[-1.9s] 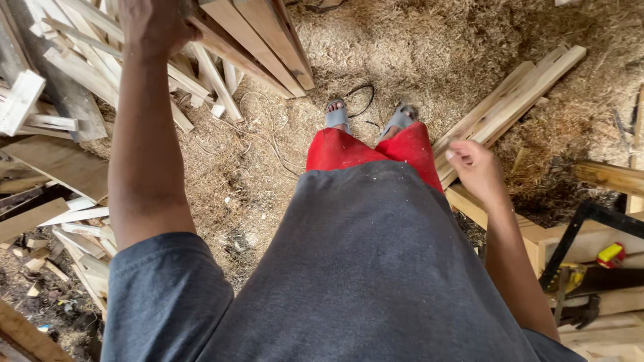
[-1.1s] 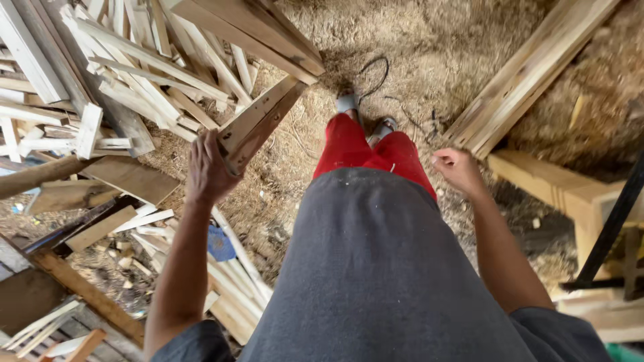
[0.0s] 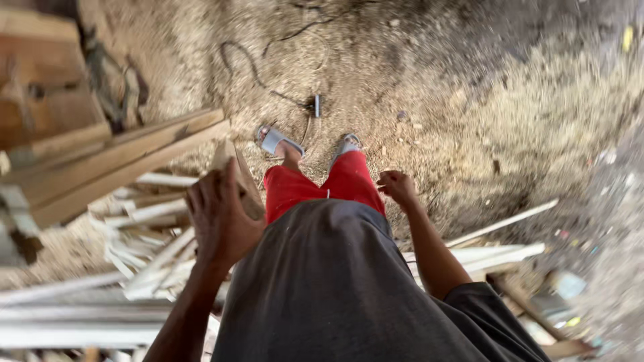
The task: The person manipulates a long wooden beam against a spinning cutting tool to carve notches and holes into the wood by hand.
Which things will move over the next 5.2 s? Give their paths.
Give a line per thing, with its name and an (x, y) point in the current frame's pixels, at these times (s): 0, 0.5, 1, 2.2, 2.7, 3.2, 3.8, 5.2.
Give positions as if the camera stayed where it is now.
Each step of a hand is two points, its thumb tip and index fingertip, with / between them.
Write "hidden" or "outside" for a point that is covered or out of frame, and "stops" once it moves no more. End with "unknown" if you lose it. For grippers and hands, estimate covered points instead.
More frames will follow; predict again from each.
pair of slotted wooden beams: (238, 176) (410, 124) (465, 104) (406, 90) stops
pair of brown-streaked wooden beams: (126, 149) (126, 149) (126, 149) (126, 149) (126, 149) (153, 141) (195, 101) outside
pale wooden beam with mortise slots: (126, 166) (126, 166) (126, 166) (126, 166) (127, 162) (143, 168) hidden outside
long pencil-marked wooden beam: (131, 178) (131, 178) (131, 178) (131, 178) (129, 170) (142, 174) hidden outside
left hand: (252, 205)/(228, 159) (482, 170)/(533, 129) (446, 121)/(471, 78) (109, 229)/(46, 240) (73, 204)/outside (71, 210)/outside (122, 166)/(53, 152) outside
right hand: (381, 174)/(379, 174) (419, 226)/(412, 227) (406, 244)/(399, 246) (383, 164)/(382, 163) (249, 193)/(240, 165) (48, 176)/outside (168, 125)/(129, 122) unknown

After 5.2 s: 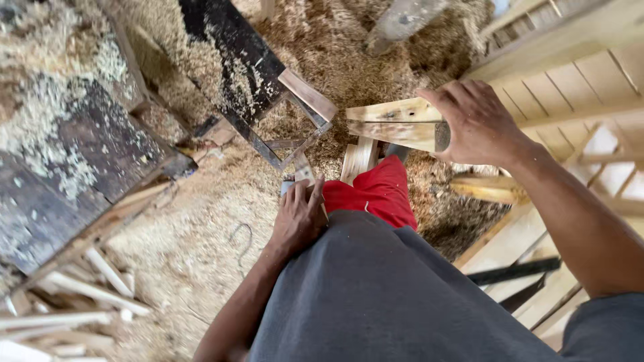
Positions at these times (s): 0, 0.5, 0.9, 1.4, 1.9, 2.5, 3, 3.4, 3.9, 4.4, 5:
pair of brown-streaked wooden beams: (401, 123) (378, 82) (398, 75) (371, 63) (345, 24) (358, 83) (360, 93) (353, 69) stops
pale wooden beam with mortise slots: (305, 171) (368, 136) (382, 94) (379, 92) (370, 103) (390, 73) (392, 70) (392, 94) (400, 98) (358, 56) (345, 62)
long pencil-marked wooden beam: (299, 174) (363, 143) (374, 103) (374, 105) (364, 116) (386, 85) (391, 82) (392, 107) (396, 112) (350, 68) (343, 73)
left hand: (322, 215)/(320, 177) (401, 167)/(398, 127) (419, 98)/(414, 55) (432, 101)/(426, 62) (421, 122)/(415, 79) (447, 96)/(437, 69) (447, 90)/(444, 74) (463, 81)/(463, 62) (459, 110)/(468, 89) (439, 98)/(452, 82) (423, 123)/(418, 120)
right hand: (438, 163)/(423, 91) (433, 58)/(408, 26) (478, 47)/(450, 18) (408, 52)/(399, 2) (400, 21)/outside (437, 110)/(438, 83) (423, 114)/(429, 100) (396, 106)/(398, 127) (427, 104)/(420, 118) (396, 57)/(393, 66) (441, 119)/(441, 126)

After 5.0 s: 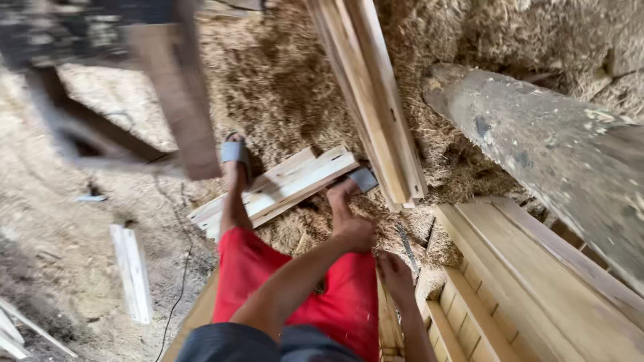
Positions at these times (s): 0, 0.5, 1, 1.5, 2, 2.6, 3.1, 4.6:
left hand: (368, 236)/(372, 223) (194, 261)/(185, 247) (164, 258)/(157, 241) (215, 278)/(185, 245) (127, 224)/(145, 226) outside outside outside/(0, 110)
right hand: (386, 256)/(383, 255) (341, 257)/(349, 255) (303, 259)/(326, 263) (320, 264)/(333, 268) (292, 256)/(319, 251) outside outside outside

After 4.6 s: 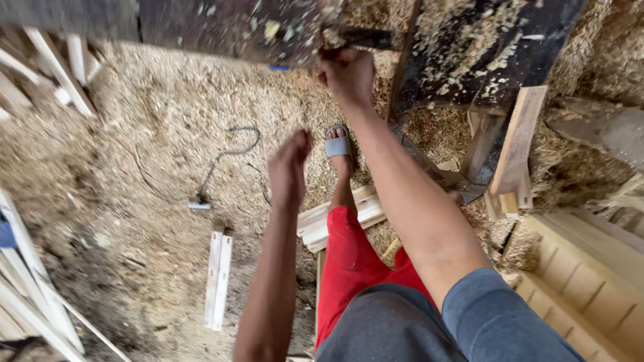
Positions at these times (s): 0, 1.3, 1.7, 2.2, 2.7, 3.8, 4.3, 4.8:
long pencil-marked wooden beam: (536, 111) (536, 111) (505, 120) (548, 120) outside outside outside outside
left hand: (300, 140)/(304, 134) (371, 248)/(351, 230) (375, 249)/(354, 225) (428, 250)/(397, 235) (465, 202)/(461, 198) (468, 176)/(473, 184) (475, 179)/(471, 175) (494, 74)/(476, 87)
right hand: (324, 58)/(324, 65) (414, 228)/(411, 227) (531, 201)/(513, 204) (539, 226)/(529, 222) outside outside outside unknown

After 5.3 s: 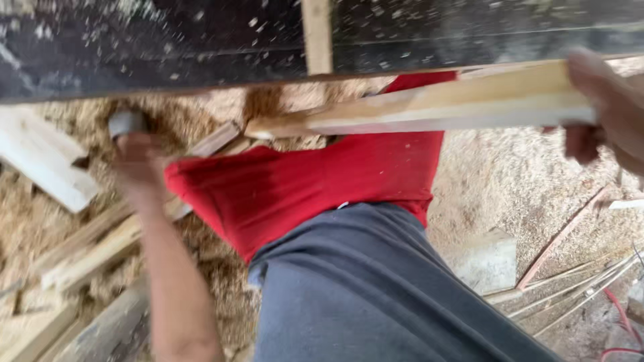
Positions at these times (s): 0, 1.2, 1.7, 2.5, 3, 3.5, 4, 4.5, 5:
long pencil-marked wooden beam: (423, 109) (330, 113) (229, 185) (316, 82) (261, 90) (242, 96) (161, 60) (105, 51) (141, 45)
left hand: (215, 146)/(190, 124) (212, 274)/(188, 205) (185, 318)/(185, 234) (189, 311)/(185, 237) (154, 209)/(150, 131) (122, 142)/(150, 116) (135, 97)/(107, 77) (254, 72)/outside (203, 40)/outside

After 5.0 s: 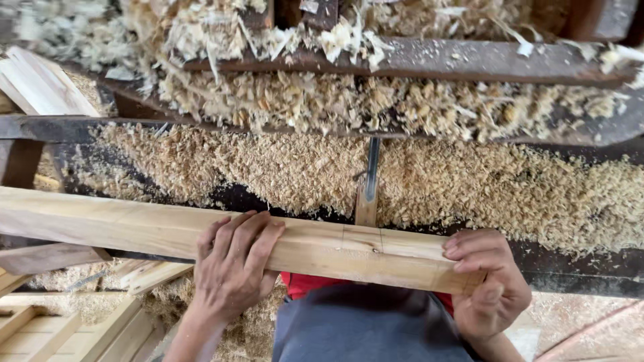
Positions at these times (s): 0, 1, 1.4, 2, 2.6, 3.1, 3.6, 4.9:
long pencil-marked wooden beam: (216, 236) (249, 195) (251, 193) (248, 190) (237, 181) (230, 201) (256, 191) (254, 204)
left hand: (263, 253)/(277, 216) (250, 217)/(267, 176) (252, 209)/(267, 175) (252, 209)/(269, 169) (261, 199)/(266, 159) (261, 215)/(273, 170) (263, 199)/(278, 167) (268, 221)/(283, 178)
right hand: (490, 289)/(457, 260) (513, 236)/(465, 230) (512, 233)/(462, 229) (512, 222)/(466, 217) (515, 195)/(477, 196) (497, 217)/(468, 220) (526, 218)/(481, 220) (531, 221)/(490, 225)

